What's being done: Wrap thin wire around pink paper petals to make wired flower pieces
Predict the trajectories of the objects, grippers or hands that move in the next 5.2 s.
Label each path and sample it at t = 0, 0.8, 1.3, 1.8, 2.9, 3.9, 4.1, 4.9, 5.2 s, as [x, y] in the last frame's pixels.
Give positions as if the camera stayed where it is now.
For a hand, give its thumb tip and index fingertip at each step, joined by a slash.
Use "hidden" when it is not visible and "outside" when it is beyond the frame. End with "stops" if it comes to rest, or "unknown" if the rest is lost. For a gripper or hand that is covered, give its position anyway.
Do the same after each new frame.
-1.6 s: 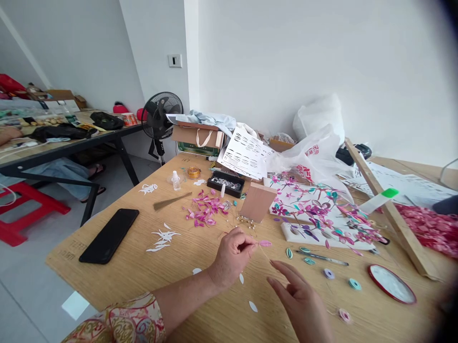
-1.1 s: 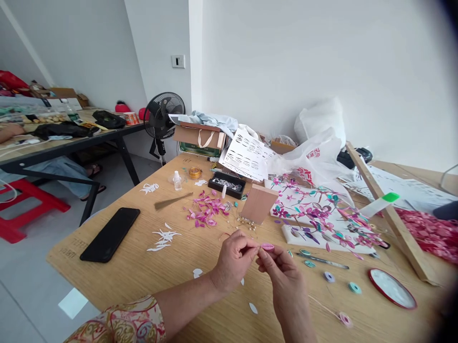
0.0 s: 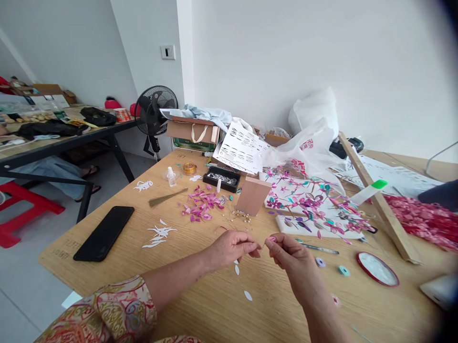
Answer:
pink petal on thin wire: [272, 239] [274, 241] [277, 242] [273, 245] [275, 245] [275, 247] [273, 246] [261, 246] [261, 245]
left hand: [258, 247]/[263, 250] [261, 247]/[267, 257] [262, 261]/[268, 264] [247, 241]/[259, 241] [265, 260]/[267, 262] [251, 251]/[255, 253] [243, 241]/[251, 242] [265, 256]/[261, 250] [268, 251]/[262, 248]
right hand: [265, 239]/[267, 247] [269, 240]/[272, 250] [273, 243]/[276, 250] [267, 246]/[271, 255] [270, 244]/[271, 253] [269, 248]/[272, 257] [267, 246]/[272, 255] [261, 244]/[267, 262] [260, 244]/[265, 255]

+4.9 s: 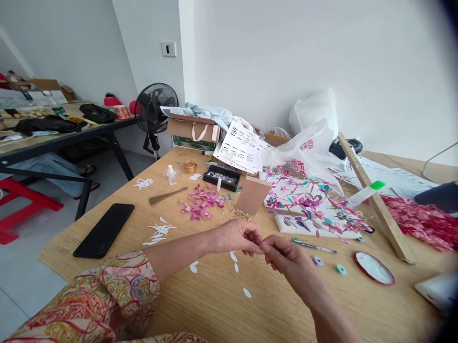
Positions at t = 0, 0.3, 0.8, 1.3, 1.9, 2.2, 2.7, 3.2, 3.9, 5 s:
pink petal on thin wire: [261, 245] [261, 244] [253, 220] [250, 227] [261, 241] [258, 239] [262, 246] [271, 247] [282, 242] [272, 243]
left hand: [266, 254]/[262, 248] [268, 250]/[262, 247] [260, 227]/[254, 226] [258, 231]/[251, 232] [270, 249]/[260, 248] [267, 245]/[257, 245] [264, 254]/[261, 254] [261, 253]/[269, 254] [244, 229]/[250, 228] [265, 245]/[269, 247]
right hand: [261, 243]/[267, 260] [260, 242]/[265, 253] [257, 246]/[257, 252] [265, 252]/[263, 260] [282, 239]/[279, 243] [284, 245]/[280, 239] [258, 247]/[260, 251] [270, 243]/[270, 250] [282, 243]/[281, 250] [270, 242]/[270, 248]

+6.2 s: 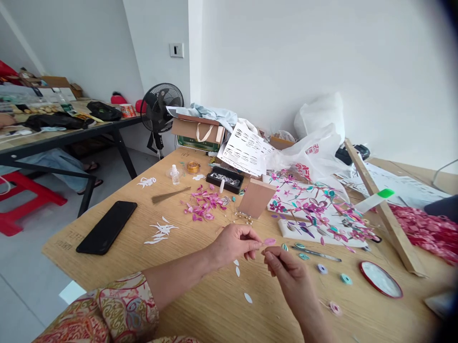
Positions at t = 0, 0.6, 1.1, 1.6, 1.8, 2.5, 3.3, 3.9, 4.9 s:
pink petal on thin wire: [269, 242] [269, 243] [265, 241] [263, 236] [265, 235] [268, 241] [263, 242] [253, 224] [257, 234]
left hand: [264, 245]/[263, 249] [261, 245]/[262, 248] [259, 243]/[256, 247] [261, 237]/[265, 239] [262, 238]/[265, 239] [262, 244]/[267, 245] [265, 256]/[267, 248] [263, 232]/[253, 230] [269, 243]/[258, 240]
right hand: [265, 253]/[262, 262] [263, 257]/[260, 268] [259, 247]/[258, 255] [255, 246]/[253, 251] [261, 249]/[259, 257] [264, 240]/[263, 247] [262, 243]/[263, 256] [260, 249]/[259, 256] [283, 243]/[279, 248]

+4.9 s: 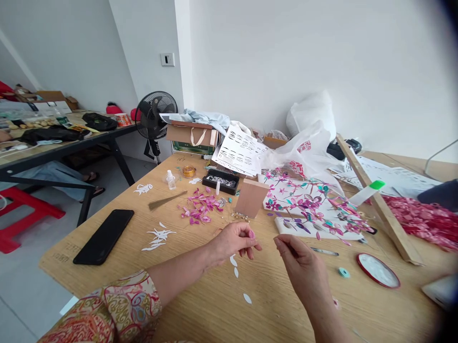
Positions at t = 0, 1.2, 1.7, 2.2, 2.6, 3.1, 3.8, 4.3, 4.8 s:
pink petal on thin wire: [251, 233] [256, 237] [261, 242] [265, 248] [264, 253] [267, 252] [271, 266] [274, 280] [286, 284]
left hand: [263, 241]/[253, 239] [266, 243]/[256, 247] [269, 244]/[262, 255] [272, 255]/[265, 262] [270, 252]/[265, 249] [273, 259]/[265, 249] [277, 272]/[282, 264] [285, 287]/[283, 290] [298, 291]/[285, 284]
right hand: [277, 241]/[275, 245] [268, 246]/[262, 235] [263, 248]/[260, 250] [266, 246]/[268, 257] [266, 249]/[267, 258] [269, 250]/[268, 255] [275, 248]/[277, 244] [273, 250]/[275, 247] [268, 255]/[271, 252]

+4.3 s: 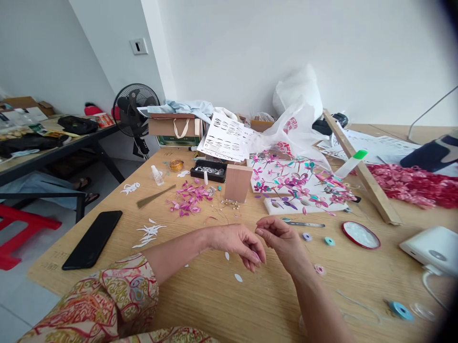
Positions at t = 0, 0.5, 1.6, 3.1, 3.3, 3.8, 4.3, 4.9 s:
pink petal on thin wire: [257, 257] [268, 260] [264, 238] [257, 236] [257, 234] [259, 230] [263, 236] [263, 237]
left hand: [265, 262]/[267, 265] [277, 264]/[268, 260] [276, 242]/[264, 238] [265, 239]/[260, 242] [264, 234]/[259, 238] [261, 230]/[263, 235] [267, 235]/[271, 235] [270, 239]/[262, 237]
right hand: [256, 230]/[259, 227] [252, 235]/[256, 232] [249, 234]/[252, 236] [256, 228]/[258, 230] [255, 228]/[256, 231] [256, 226]/[258, 228] [257, 227]/[260, 229] [268, 226]/[269, 224]

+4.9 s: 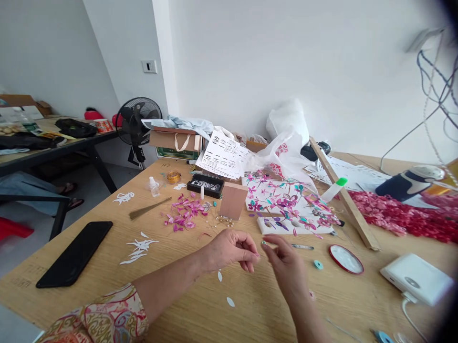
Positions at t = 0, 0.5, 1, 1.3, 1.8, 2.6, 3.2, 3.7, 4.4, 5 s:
left hand: [265, 259]/[257, 257] [267, 260]/[259, 258] [270, 259]/[261, 257] [268, 257]/[259, 256] [262, 258]/[260, 263] [264, 263]/[259, 259] [262, 262]/[260, 269] [264, 258]/[258, 256] [263, 265]/[262, 271] [263, 263]/[259, 261]
right hand: [262, 246]/[263, 244] [284, 273]/[267, 260] [289, 281]/[269, 264] [280, 267]/[268, 261] [273, 253]/[272, 263] [274, 272]/[259, 255] [268, 259]/[270, 275] [279, 279]/[266, 261] [271, 261]/[271, 275] [280, 277]/[267, 261]

